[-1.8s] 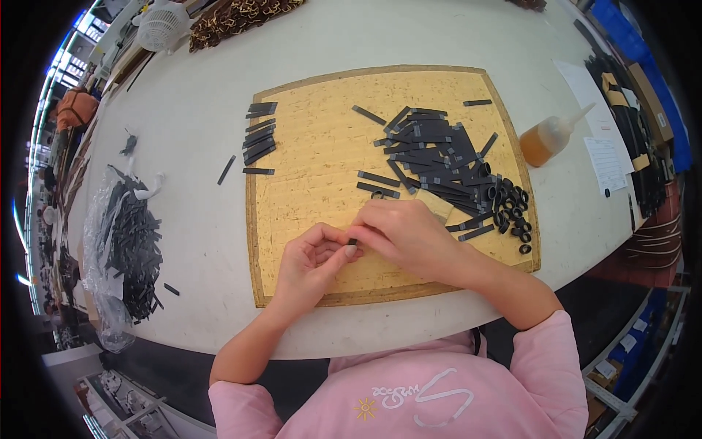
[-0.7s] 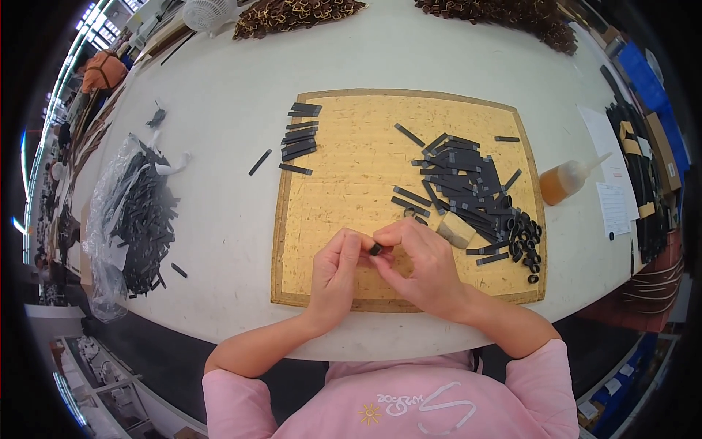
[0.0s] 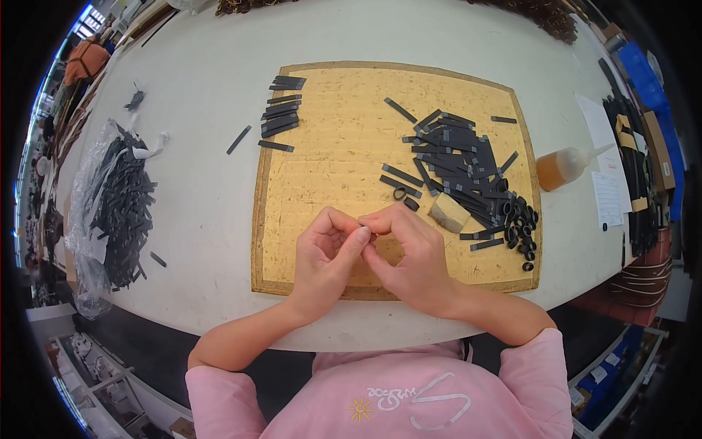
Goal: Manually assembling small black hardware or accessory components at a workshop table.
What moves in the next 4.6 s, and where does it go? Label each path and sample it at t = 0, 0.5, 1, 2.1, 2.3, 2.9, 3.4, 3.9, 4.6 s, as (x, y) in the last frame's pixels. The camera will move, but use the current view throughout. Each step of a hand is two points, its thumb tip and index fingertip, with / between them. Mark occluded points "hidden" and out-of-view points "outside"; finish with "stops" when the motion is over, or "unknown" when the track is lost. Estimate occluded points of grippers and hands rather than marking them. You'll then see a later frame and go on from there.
black strip with glued ends: (276, 146) (276, 146) (276, 146) (276, 146) (276, 146) (273, 159) (369, 262) (383, 268) (383, 244)
left hand: (366, 232)/(363, 230) (366, 238)/(368, 224) (373, 246)/(373, 219) (244, 144)/(244, 132) (251, 158)/(246, 138) (273, 158)/(272, 143) (346, 263)/(372, 248) (368, 284)/(383, 273) (367, 254)/(367, 244)
right hand: (366, 242)/(372, 230) (380, 238)/(380, 220) (384, 230)/(373, 230) (482, 194)/(489, 188) (402, 209)/(403, 191) (390, 213)/(389, 205) (385, 245)/(376, 242) (387, 271)/(379, 258) (385, 254)/(382, 240)

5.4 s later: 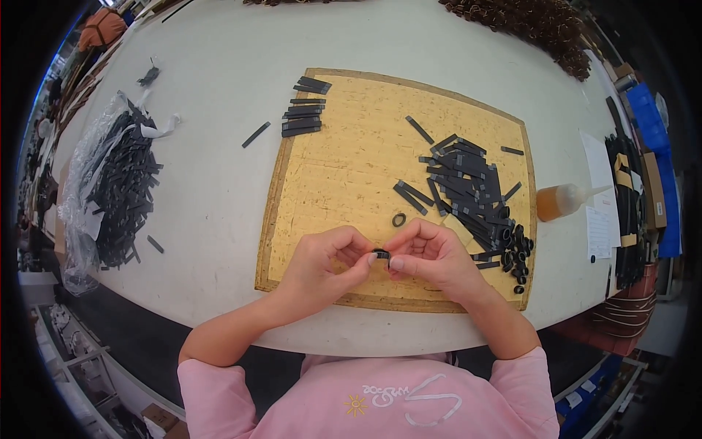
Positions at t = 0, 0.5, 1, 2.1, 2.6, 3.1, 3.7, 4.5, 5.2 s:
left hand: (373, 259)/(370, 257) (370, 255)/(366, 256) (373, 256)/(368, 258) (372, 254)/(366, 256) (372, 255)/(366, 257) (371, 259)/(366, 260) (372, 275)/(371, 266) (367, 267)/(371, 260) (361, 268)/(374, 259)
right hand: (394, 261)/(385, 247) (382, 264)/(386, 254) (382, 252)/(386, 255) (379, 251)/(387, 255) (379, 252)/(386, 255) (379, 258)/(387, 257) (386, 274)/(394, 265) (387, 270)/(389, 256) (388, 270)/(393, 259)

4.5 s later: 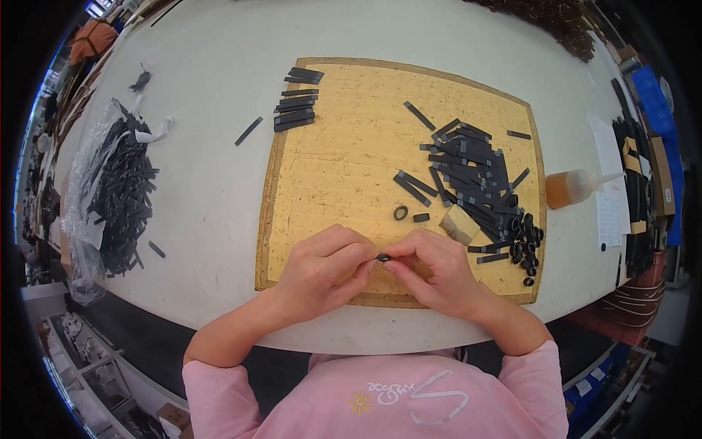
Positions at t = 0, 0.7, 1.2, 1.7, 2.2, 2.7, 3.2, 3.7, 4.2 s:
right hand: (389, 266)/(391, 252) (391, 266)/(395, 255) (390, 267)/(393, 258) (391, 272)/(398, 266) (388, 270)/(392, 257) (382, 270)/(395, 265) (384, 269)/(393, 271) (393, 259)/(390, 269) (391, 266)/(384, 265)

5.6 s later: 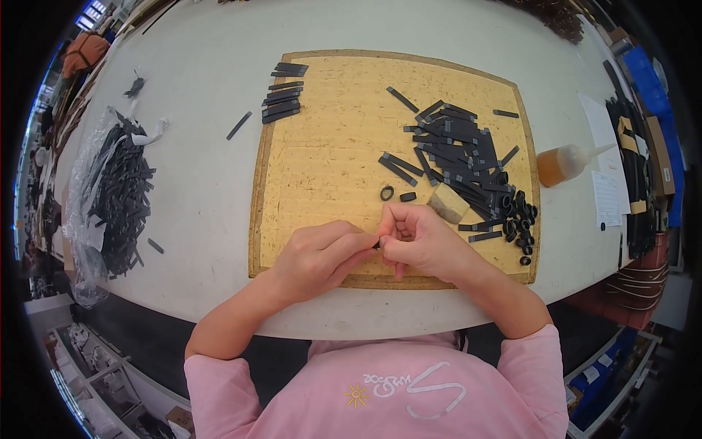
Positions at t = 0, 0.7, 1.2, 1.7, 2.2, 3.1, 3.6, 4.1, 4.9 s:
black strip with glued ends: (377, 245) (372, 232) (373, 230) (370, 228) stops
left hand: (367, 252)/(371, 242) (362, 239)/(367, 225) (367, 244)/(364, 225) (368, 239)/(367, 228) (366, 237)/(367, 234) (366, 240)/(367, 233) (363, 230)/(367, 231) (360, 236)/(364, 232) (365, 240)/(360, 230)
right hand: (377, 245)/(384, 244) (380, 235)/(376, 225) (379, 234)/(377, 220) (381, 227)/(372, 218) (378, 232)/(370, 221) (375, 232)/(368, 224) (378, 229)/(371, 221) stops

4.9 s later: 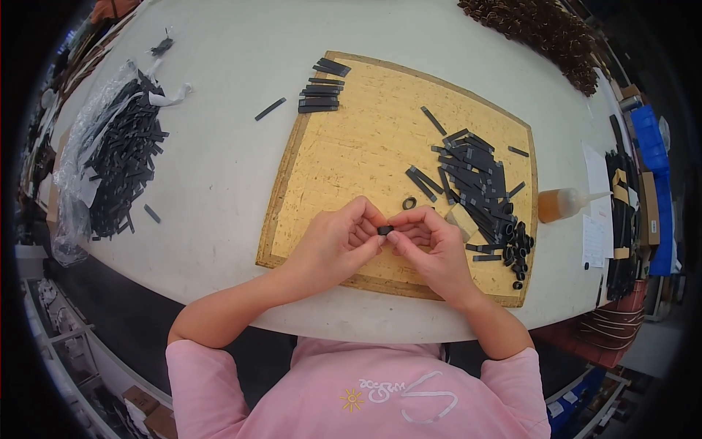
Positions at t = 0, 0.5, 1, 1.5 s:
left hand: (382, 243)/(378, 233) (377, 231)/(379, 220) (378, 233)/(375, 233) (382, 229)/(378, 227)

